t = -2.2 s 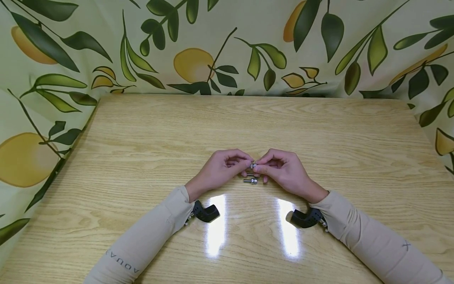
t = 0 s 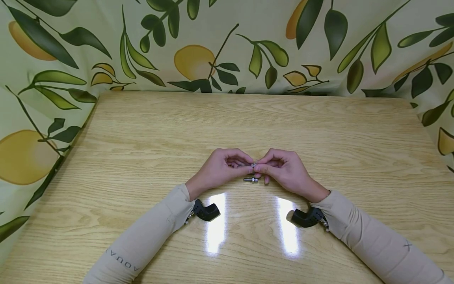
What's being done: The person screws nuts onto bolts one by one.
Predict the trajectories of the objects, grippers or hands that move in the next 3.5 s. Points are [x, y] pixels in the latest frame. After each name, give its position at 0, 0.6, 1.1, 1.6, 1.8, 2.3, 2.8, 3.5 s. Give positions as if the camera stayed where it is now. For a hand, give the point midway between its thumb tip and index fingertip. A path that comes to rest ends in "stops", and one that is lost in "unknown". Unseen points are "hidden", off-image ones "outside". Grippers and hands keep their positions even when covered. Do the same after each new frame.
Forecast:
left hand: [256, 168] [257, 167] [248, 158] [245, 161] [246, 162] stops

